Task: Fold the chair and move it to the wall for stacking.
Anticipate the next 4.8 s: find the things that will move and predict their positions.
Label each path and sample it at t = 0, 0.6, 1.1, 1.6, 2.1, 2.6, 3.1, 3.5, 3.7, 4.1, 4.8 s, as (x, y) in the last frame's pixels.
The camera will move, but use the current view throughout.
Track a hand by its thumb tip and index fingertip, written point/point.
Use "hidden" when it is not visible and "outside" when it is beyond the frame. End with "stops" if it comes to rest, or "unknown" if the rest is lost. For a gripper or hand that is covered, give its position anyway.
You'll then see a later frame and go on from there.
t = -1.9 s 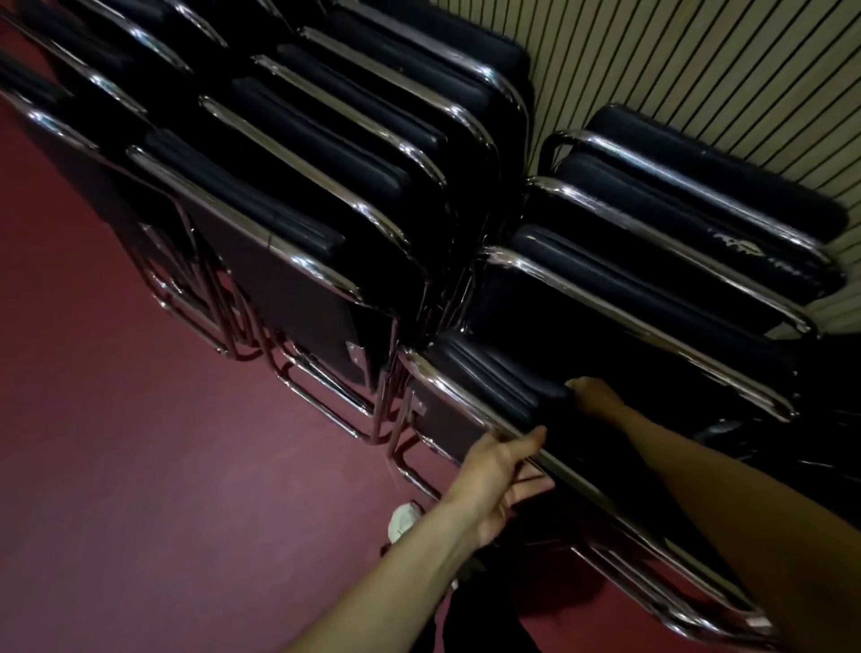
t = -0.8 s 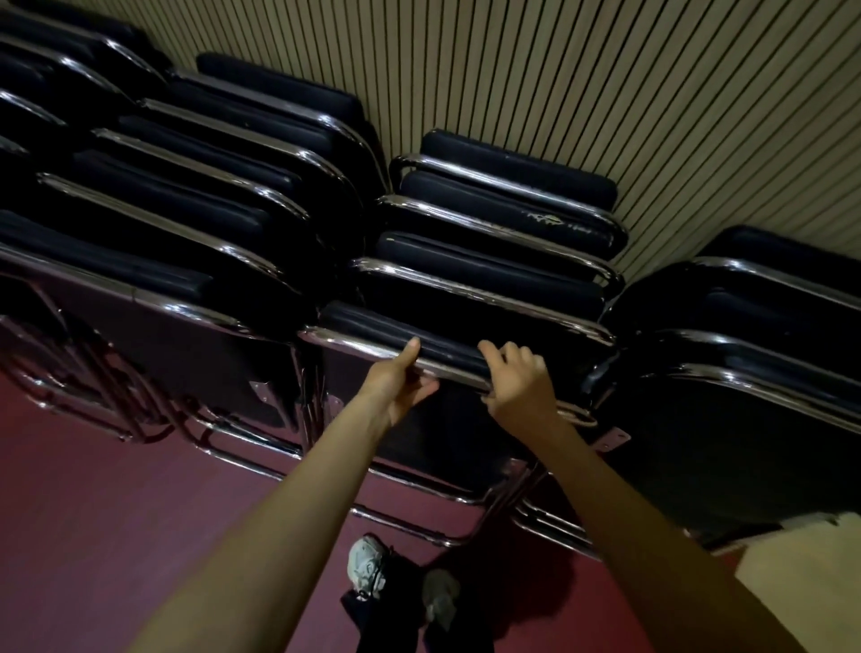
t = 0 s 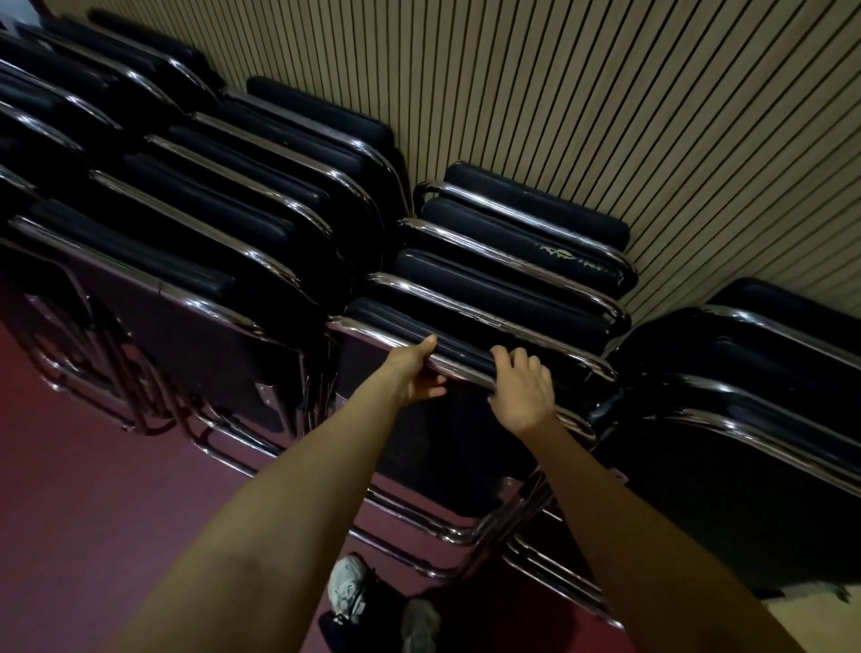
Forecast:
black padded folding chair: (444, 424) (423, 456) outside hidden hidden hidden hidden hidden hidden hidden hidden
left hand: (440, 337)/(445, 352) (328, 464)/(345, 460) unknown
right hand: (494, 392)/(495, 349) (428, 413)/(444, 357) outside unknown

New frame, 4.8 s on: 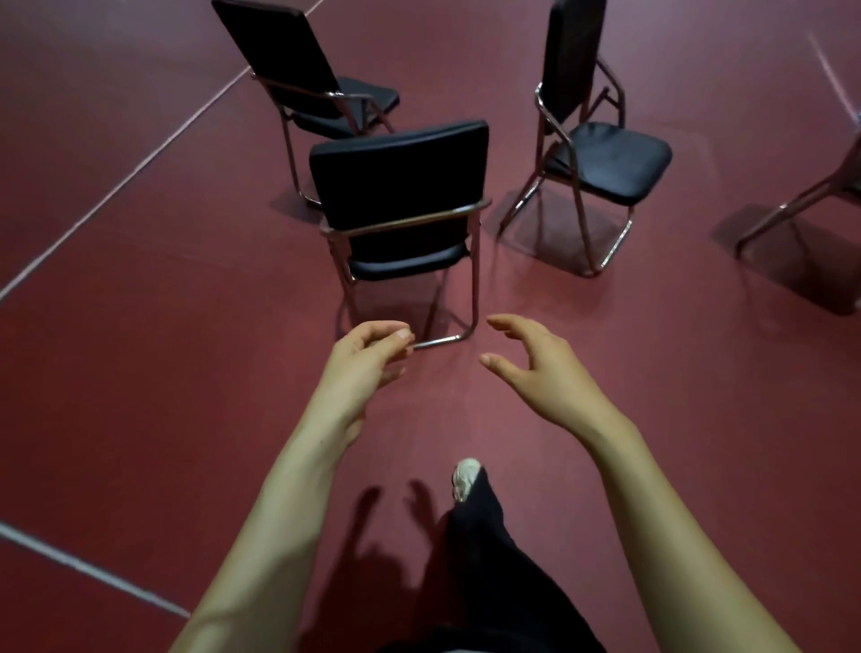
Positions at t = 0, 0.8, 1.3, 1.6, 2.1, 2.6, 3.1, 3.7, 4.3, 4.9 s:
black padded folding chair: (404, 229) (404, 229) (404, 229) (406, 251) (404, 246) (406, 236) (411, 248) (426, 245) (428, 215) (424, 229)
left hand: (406, 335)/(412, 329) (367, 89)/(365, 93) (371, 143)/(363, 143) (386, 183)/(378, 190) (384, 177)/(373, 193) (387, 163)/(373, 176) (391, 166)/(374, 176) (394, 173)/(374, 194) (353, 143)/(341, 160) (415, 148)/(389, 198)
right hand: (482, 355)/(484, 317) (394, 93)/(399, 91) (399, 147)/(407, 149) (402, 182)/(412, 188) (397, 174)/(410, 183) (401, 159)/(417, 169) (404, 168)/(422, 173) (405, 182)/(421, 189) (396, 191)/(407, 190) (402, 186)/(395, 191)

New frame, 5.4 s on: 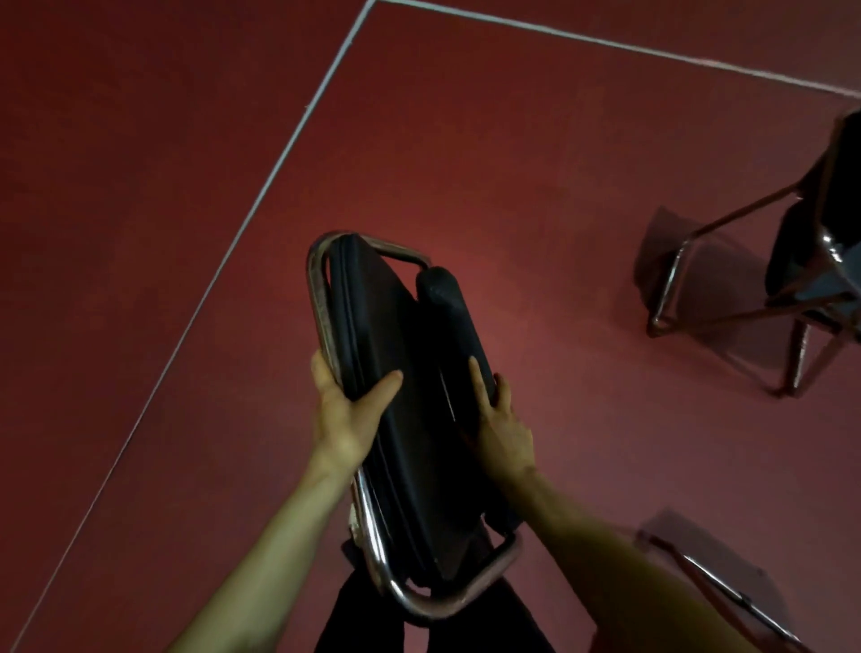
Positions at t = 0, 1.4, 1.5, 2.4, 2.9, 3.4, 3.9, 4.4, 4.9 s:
black padded folding chair: (417, 417) (169, 460) (78, 477) outside outside outside outside outside outside
left hand: (394, 376)/(349, 347) (82, 433)/(47, 420) outside outside outside outside outside outside outside
right hand: (458, 421)/(478, 359) (249, 394)/(268, 404) (164, 402)/(184, 407) outside outside outside outside outside outside

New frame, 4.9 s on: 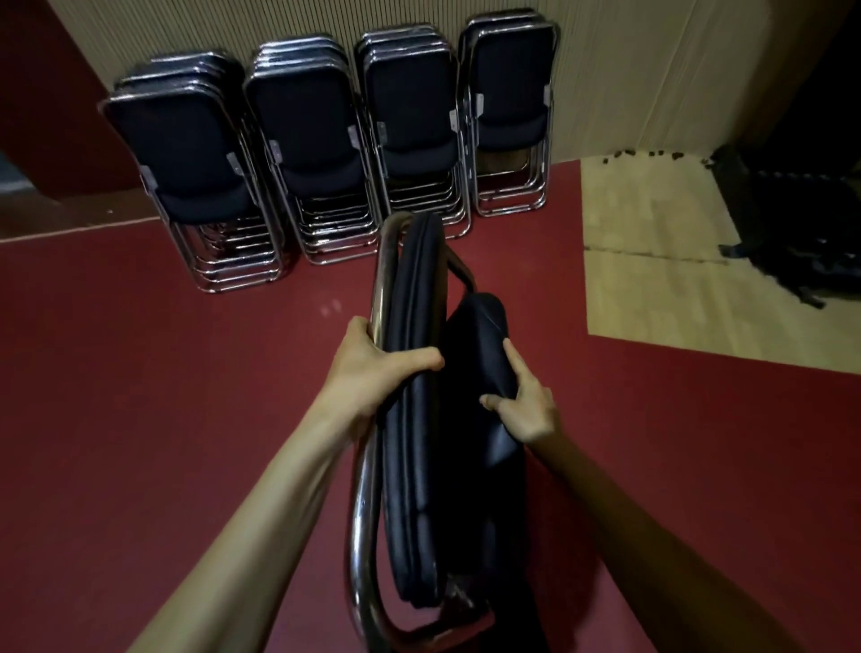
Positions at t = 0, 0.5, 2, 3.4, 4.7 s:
black padded folding chair: (437, 424) (500, 211) (551, 53) (553, 15) (537, 26)
left hand: (447, 355)/(401, 325) (500, 161)/(471, 159) (544, 38)/(526, 60) (536, 31)/(543, 36) (501, 37)/(506, 39)
right hand: (483, 393)/(508, 334) (519, 222)/(529, 190) (538, 82)/(523, 70) (566, 40)/(549, 32) (550, 44)/(534, 37)

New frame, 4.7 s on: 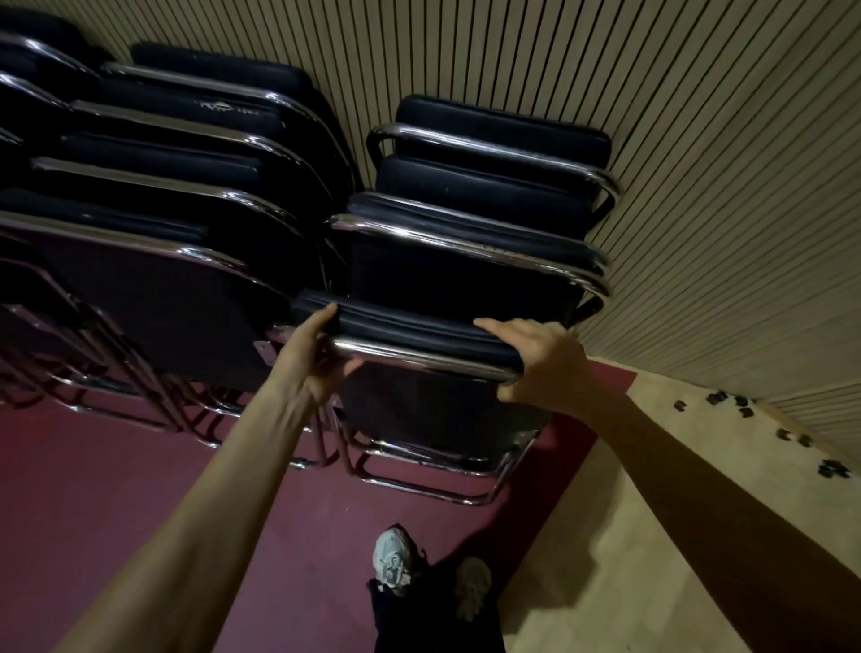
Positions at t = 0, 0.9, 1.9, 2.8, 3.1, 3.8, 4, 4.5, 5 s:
black padded folding chair: (424, 384) (425, 357) outside hidden hidden hidden hidden hidden hidden
left hand: (342, 307)/(351, 323) (336, 266)/(359, 276) outside unknown
right hand: (500, 395)/(481, 323) (490, 345)/(480, 277) outside unknown

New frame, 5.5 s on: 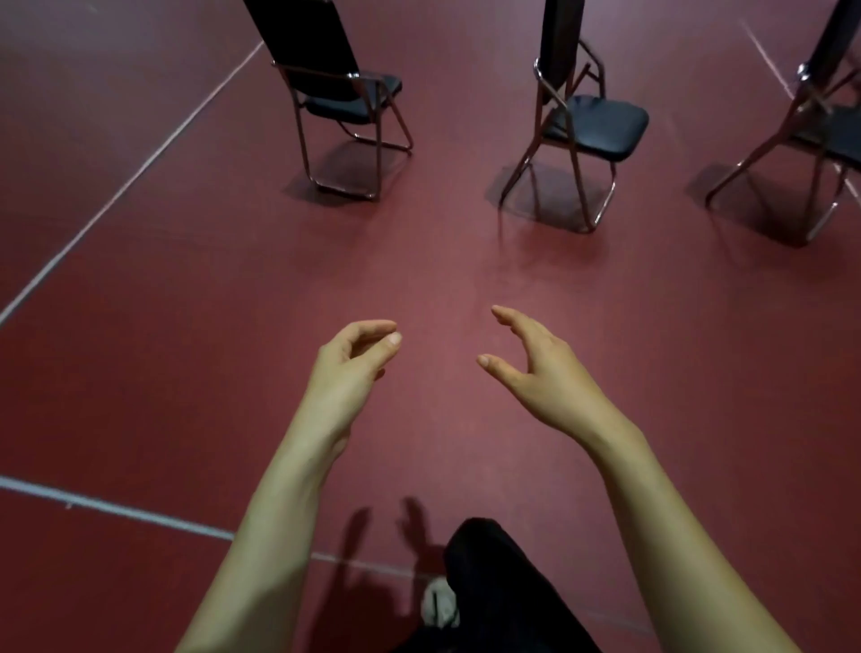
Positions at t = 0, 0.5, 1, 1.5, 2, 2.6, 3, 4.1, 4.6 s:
black padded folding chair: (339, 92) (339, 92) (339, 92) (339, 92) (339, 92) (339, 92) (357, 98) (339, 49) (337, 34)
left hand: (398, 338)/(400, 327) (350, 74)/(350, 66) outside outside (336, 19)/(338, 19) (368, 70)/(366, 74) (374, 80)/(369, 91) (353, 34)/(346, 45) (346, 15)/(336, 32)
right hand: (480, 355)/(491, 304) (400, 90)/(407, 72) outside outside (364, 35)/(380, 35) (380, 71)/(390, 75) (381, 79)/(391, 90) (354, 29)/(374, 44) (339, 21)/(362, 43)

